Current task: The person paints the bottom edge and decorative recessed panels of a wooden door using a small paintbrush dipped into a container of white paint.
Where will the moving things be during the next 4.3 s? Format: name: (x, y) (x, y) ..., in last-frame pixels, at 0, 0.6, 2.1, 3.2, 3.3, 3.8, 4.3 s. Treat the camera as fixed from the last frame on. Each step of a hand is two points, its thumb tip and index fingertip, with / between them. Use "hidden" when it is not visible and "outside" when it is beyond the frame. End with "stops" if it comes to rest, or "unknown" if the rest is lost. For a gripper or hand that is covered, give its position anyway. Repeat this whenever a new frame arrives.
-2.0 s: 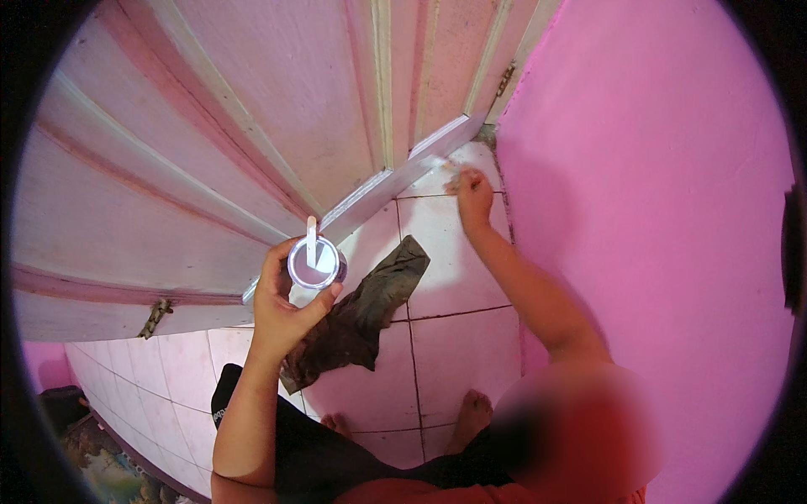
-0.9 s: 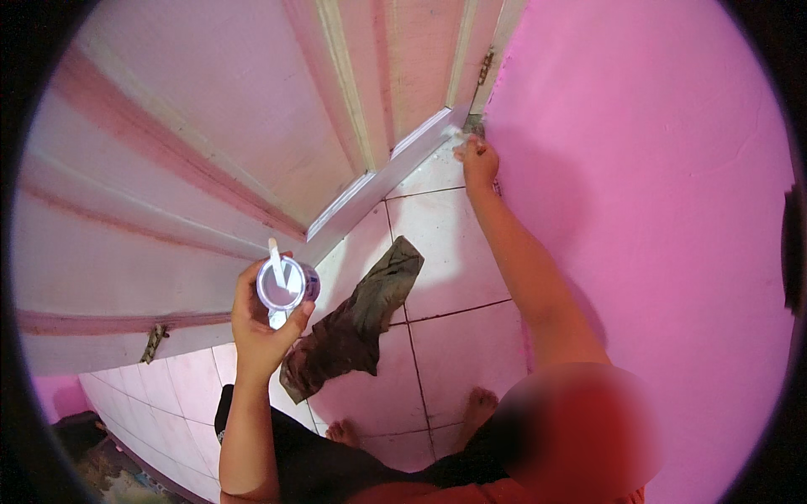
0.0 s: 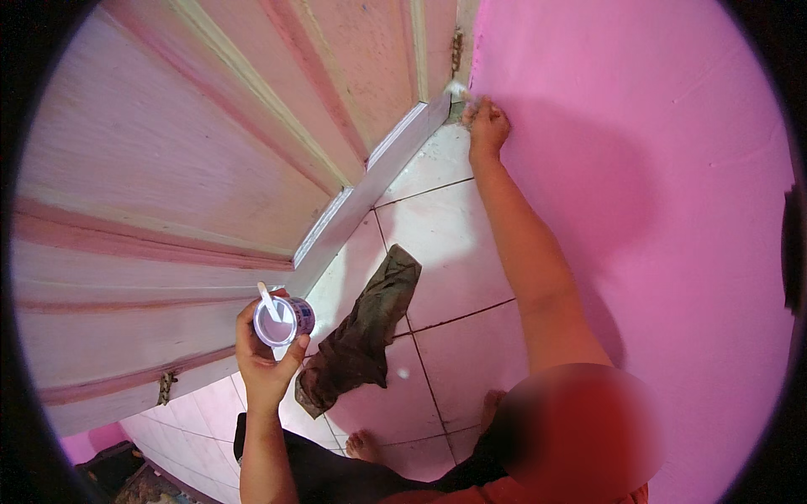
small paintbrush: (465, 98) (466, 82) (461, 42) (471, 69) (475, 55) (480, 87) (470, 82)
right hand: (484, 97)/(472, 104) (479, 82)/(469, 93) (483, 54)/(464, 61) (482, 72)/(473, 72) (488, 61)/(478, 60) (488, 98)/(486, 103) (479, 83)/(472, 90)

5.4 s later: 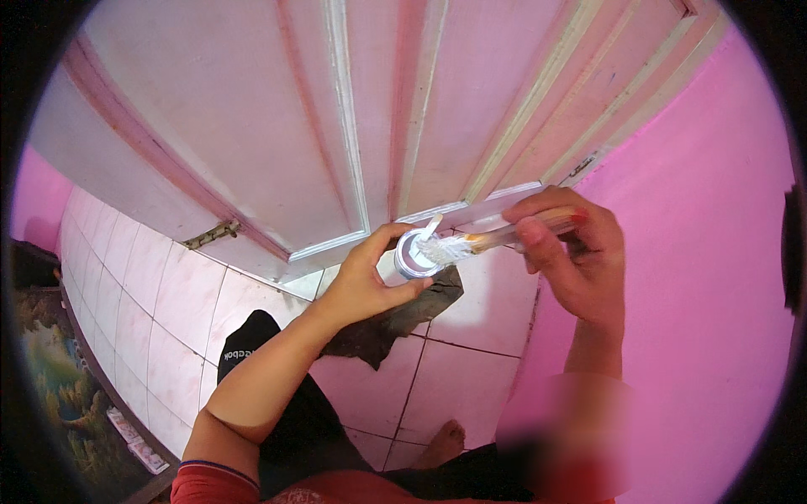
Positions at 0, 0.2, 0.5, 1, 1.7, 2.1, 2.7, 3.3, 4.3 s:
small paintbrush: (496, 237) (478, 234) (462, 239) (475, 227) (481, 208) (603, 159) (576, 209) (568, 204) (569, 207)
left hand: (429, 283)/(419, 230) (430, 286)/(423, 231) (429, 289)/(424, 235) (431, 286)/(424, 232) (430, 279)/(417, 225) (419, 279)/(407, 226) (412, 281)/(403, 228) stops
right hand: (534, 218)/(527, 211) (495, 223)/(492, 215) (470, 231)/(469, 225) (497, 204)/(490, 205) (526, 178)/(521, 194) (633, 174)/(623, 177) (577, 211)/(578, 208) (566, 207)/(569, 203) (567, 208)/(572, 207)

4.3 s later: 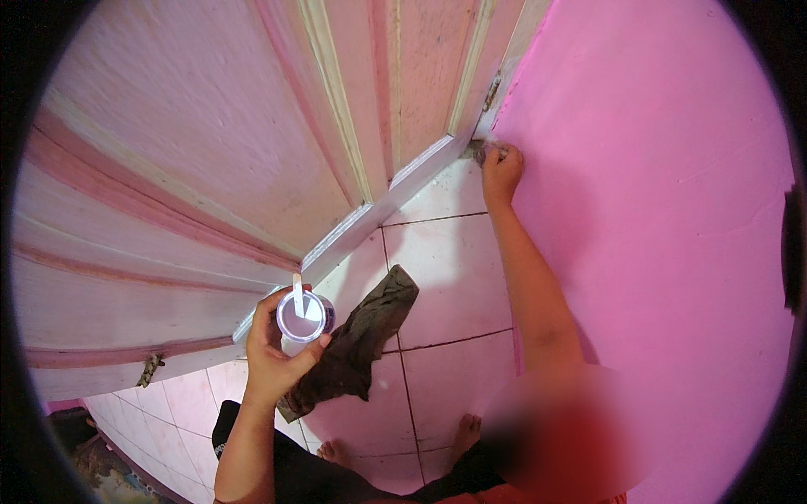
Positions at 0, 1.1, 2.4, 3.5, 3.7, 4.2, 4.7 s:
small paintbrush: (497, 146) (505, 125) (524, 82) (487, 148) (491, 135) (509, 103) (511, 107)
right hand: (494, 148)/(501, 144) (507, 131)/(510, 123) (528, 84)/(531, 79) (487, 149)/(493, 145) (491, 145)/(496, 140) (506, 111)/(511, 103) (518, 116)/(521, 109)

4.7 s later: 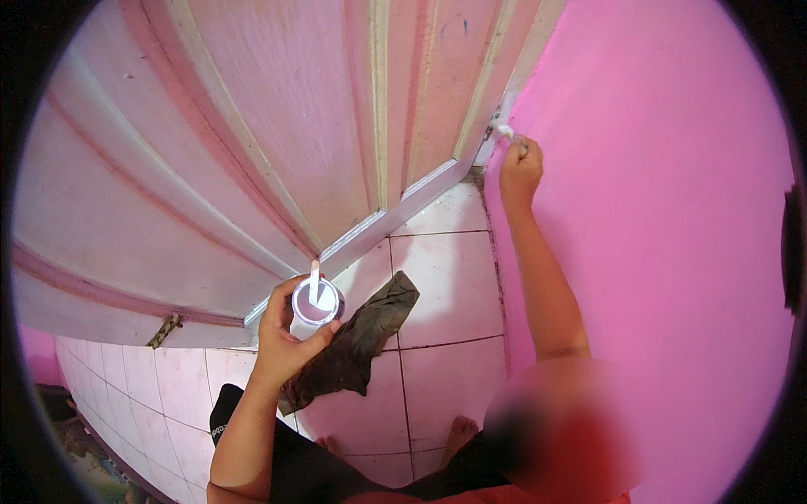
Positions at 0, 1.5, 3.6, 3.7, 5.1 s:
small paint can with stir stick: (317, 304) (329, 303) (323, 284) (321, 283) (341, 267)
small paintbrush: (512, 137) (508, 131) (365, 234) (367, 236) (416, 131)
left hand: (338, 327)/(313, 280) (343, 328)/(317, 282) (345, 308)/(316, 259) (344, 307)/(315, 258) (358, 291)/(334, 248)
right hand: (517, 145)/(520, 140) (517, 137)/(512, 140) (397, 194)/(388, 204) (398, 194)/(389, 203) (458, 126)/(454, 128)

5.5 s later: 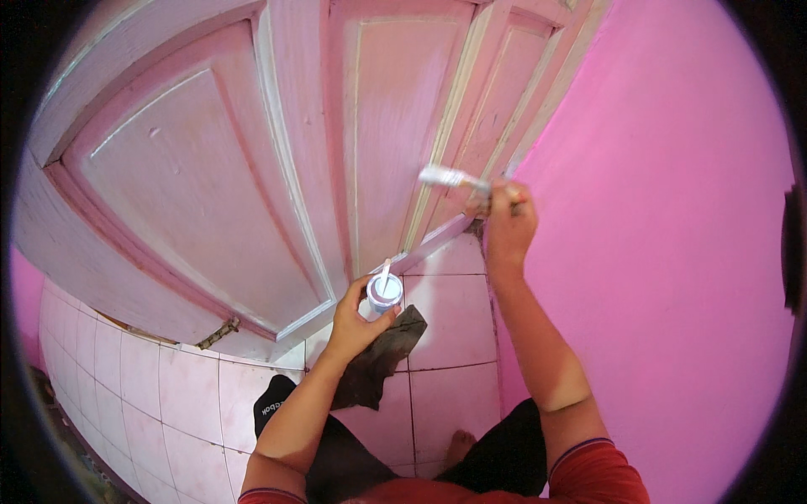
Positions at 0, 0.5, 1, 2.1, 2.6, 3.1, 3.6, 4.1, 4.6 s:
small paint can with stir stick: (383, 294) (382, 294) (382, 295) (379, 289) (376, 291) (374, 290) (369, 291) stops
small paintbrush: (465, 183) (502, 71) (497, 64) (434, 220) (449, 209) (447, 221) (441, 226) (438, 224) (428, 239)
left hand: (397, 311)/(378, 278) (397, 312)/(378, 280) (397, 313)/(378, 280) (395, 309)/(376, 275) (391, 311)/(372, 275) (390, 309)/(369, 276) (385, 310)/(362, 276) stops
right hand: (498, 181)/(493, 181) (534, 78)/(529, 83) (518, 65)/(518, 72) (453, 218)/(451, 218) (467, 210)/(466, 210) (464, 223)/(462, 223) (463, 229)/(460, 226) (451, 231)/(448, 229) (443, 244)/(439, 244)

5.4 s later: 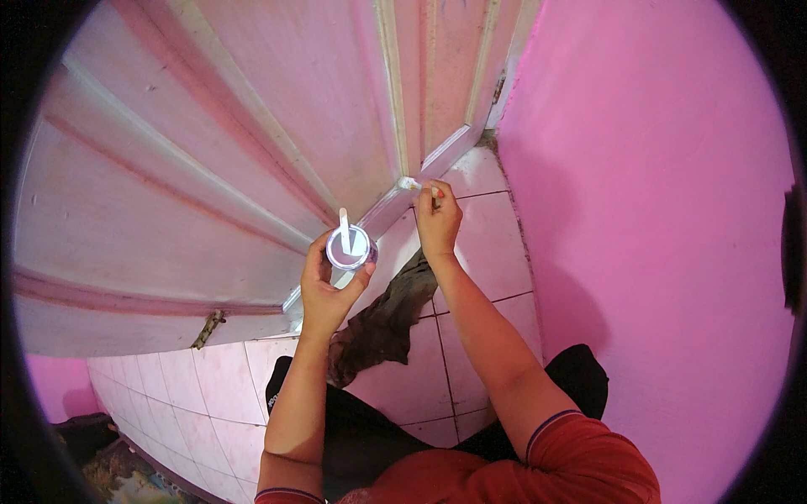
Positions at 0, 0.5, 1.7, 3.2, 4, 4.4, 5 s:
small paint can with stir stick: (349, 248) (349, 249) (347, 273) (266, 324) (288, 323) (300, 327) (292, 316)
small paintbrush: (419, 186) (414, 182) (446, 92) (343, 177) (283, 337) (295, 342) (311, 277)
left hand: (371, 268)/(338, 231) (371, 269)/(337, 233) (376, 294)/(334, 253) (297, 344)/(250, 304) (316, 345)/(276, 299) (329, 350)/(290, 301) (322, 340)/(284, 293)
right hand: (429, 186)/(429, 186) (423, 182)/(425, 179) (496, 89)/(490, 91) (388, 162)/(383, 157) (300, 327)/(295, 312) (305, 330)/(300, 318) (330, 222)/(336, 229)

